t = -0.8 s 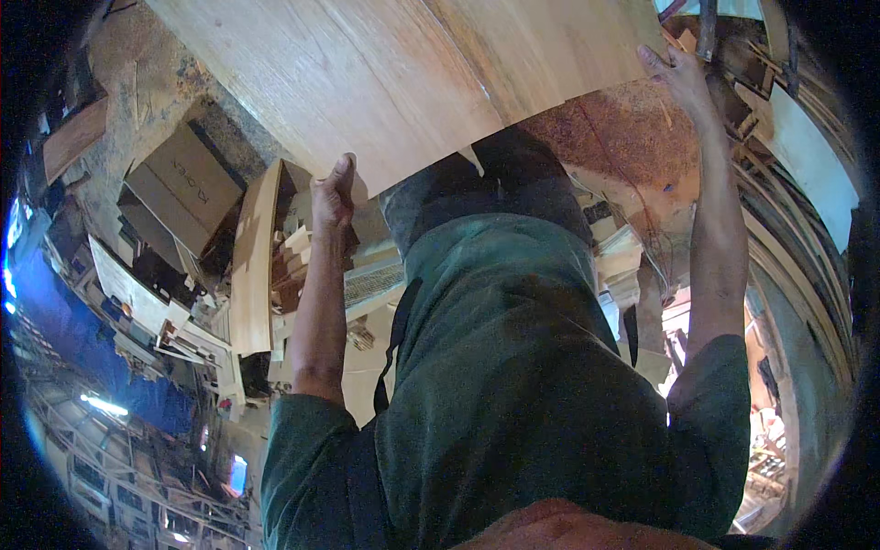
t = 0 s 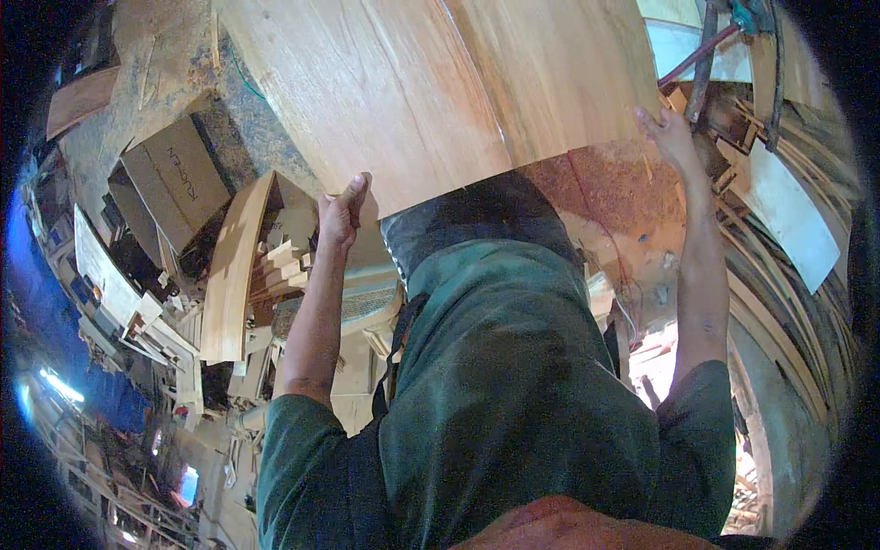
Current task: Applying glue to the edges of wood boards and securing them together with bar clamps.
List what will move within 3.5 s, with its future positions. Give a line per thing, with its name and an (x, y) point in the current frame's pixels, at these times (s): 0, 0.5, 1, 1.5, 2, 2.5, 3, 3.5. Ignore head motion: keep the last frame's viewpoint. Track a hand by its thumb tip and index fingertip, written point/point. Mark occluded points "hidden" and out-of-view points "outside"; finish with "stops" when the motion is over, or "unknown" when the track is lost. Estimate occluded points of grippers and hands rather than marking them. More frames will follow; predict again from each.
wide glued wooden panel: (447, 76) (441, 32) (440, 4) outside outside stops
left hand: (363, 179)/(355, 173) (367, 177)/(357, 167) (371, 172)/(360, 162) (372, 167)/(366, 166) (309, 196)/(303, 181) (207, 251)/(205, 251) (152, 176)/(157, 175) (123, 79)/(129, 79)
right hand: (636, 111)/(638, 111) (636, 109)/(638, 107) (644, 105)/(643, 97) (633, 99)/(638, 94) (566, 117)/(604, 108) outside unknown

